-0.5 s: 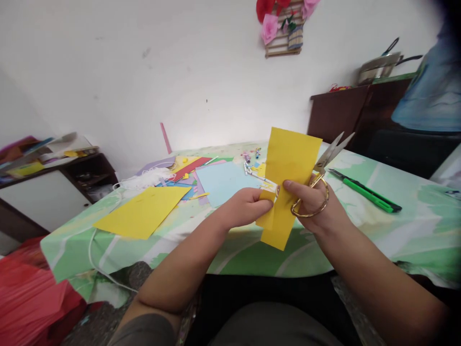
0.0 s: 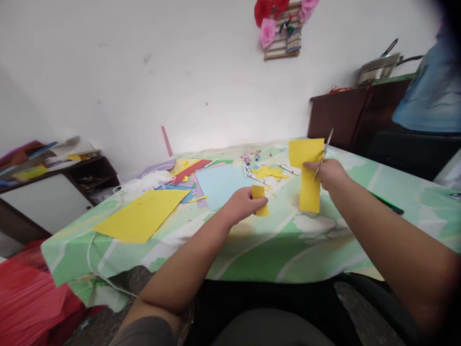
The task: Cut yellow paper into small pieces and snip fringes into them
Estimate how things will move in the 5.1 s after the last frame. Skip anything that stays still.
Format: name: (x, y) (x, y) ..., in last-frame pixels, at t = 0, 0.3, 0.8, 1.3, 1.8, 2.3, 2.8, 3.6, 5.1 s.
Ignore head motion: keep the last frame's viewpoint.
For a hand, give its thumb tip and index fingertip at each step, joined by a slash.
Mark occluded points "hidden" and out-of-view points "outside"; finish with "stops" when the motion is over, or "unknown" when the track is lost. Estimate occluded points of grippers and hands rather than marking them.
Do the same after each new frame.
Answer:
gold-handled scissors: (322, 162) (324, 158) (278, 204) (278, 206) (282, 206) (284, 199) (276, 179) (269, 182) (253, 195)
small yellow paper piece: (259, 199) (259, 193) (253, 191) (259, 195) (262, 195) (260, 197) (248, 193) (244, 189) (233, 183)
left hand: (266, 200)/(261, 204) (265, 200)/(258, 196) (264, 190)/(264, 197) (269, 197)/(268, 206) (275, 201)/(275, 206) (269, 195)/(270, 199) (254, 189)/(252, 189) (252, 191)/(249, 191) (237, 182)/(237, 185)

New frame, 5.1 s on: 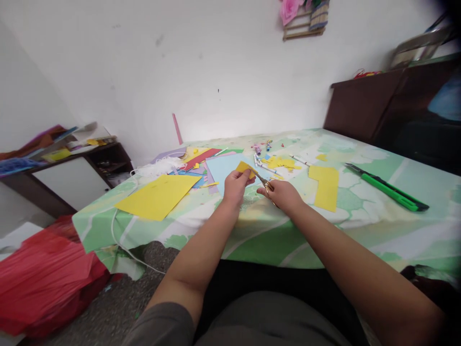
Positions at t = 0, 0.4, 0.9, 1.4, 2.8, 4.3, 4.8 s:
gold-handled scissors: (265, 184) (265, 183) (266, 184) (265, 183) (279, 169) (273, 173) (281, 171)
small yellow paper piece: (246, 170) (245, 169) (247, 171) (248, 172) (253, 175) (255, 174) (261, 178)
left hand: (250, 169)/(249, 172) (248, 167)/(247, 175) (252, 170)/(250, 176) (252, 172)/(251, 177) (257, 178)/(255, 175) (258, 174)/(254, 174) (264, 179)/(260, 179)
right hand: (257, 190)/(270, 196) (257, 191)/(270, 196) (257, 189)/(270, 196) (257, 189)/(271, 196) (272, 172)/(275, 187) (261, 186)/(266, 186) (270, 184)/(270, 183)

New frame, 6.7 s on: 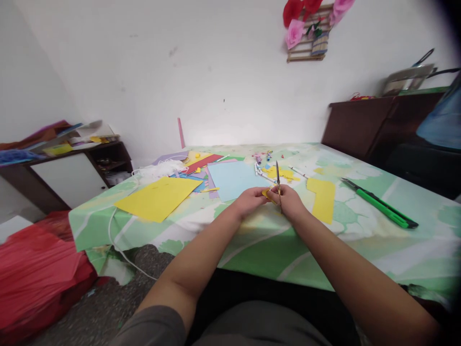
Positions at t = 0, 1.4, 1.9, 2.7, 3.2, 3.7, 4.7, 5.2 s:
gold-handled scissors: (278, 183) (265, 192) (265, 193) (265, 191) (265, 191) (266, 190) (288, 182) (274, 191)
small yellow paper piece: (266, 194) (256, 187) (257, 188) (256, 187) (257, 187) (256, 187) (265, 187) (262, 194)
left hand: (273, 201)/(277, 194) (257, 183)/(256, 183) (258, 186)/(256, 183) (259, 184)/(255, 182) (257, 180)/(257, 182) (256, 180)/(255, 182) (262, 187)/(262, 189) (269, 199)/(264, 205)
right hand: (267, 193)/(271, 194) (258, 199)/(269, 202) (260, 199)/(268, 202) (263, 196)/(267, 201) (260, 196)/(268, 203) (259, 197)/(271, 203) (274, 190)/(276, 191) (265, 198)/(268, 199)

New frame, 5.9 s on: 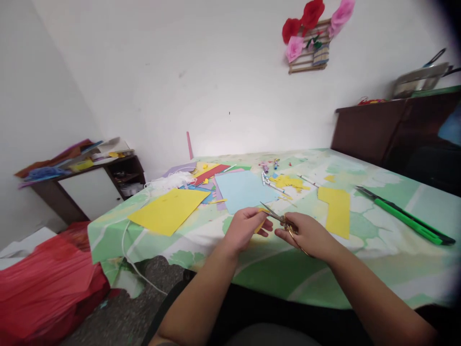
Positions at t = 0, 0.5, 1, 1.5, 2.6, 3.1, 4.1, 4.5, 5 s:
gold-handled scissors: (282, 221) (290, 211) (275, 180) (275, 195) stops
small yellow paper piece: (260, 221) (271, 213) (262, 176) (260, 188) stops
left hand: (269, 211)/(270, 217) (282, 205)/(281, 211) (264, 175)/(267, 177) (265, 188)/(266, 194) stops
right hand: (275, 228)/(289, 230) (281, 220)/(300, 226) (268, 186)/(282, 190) (270, 201)/(283, 202) stops

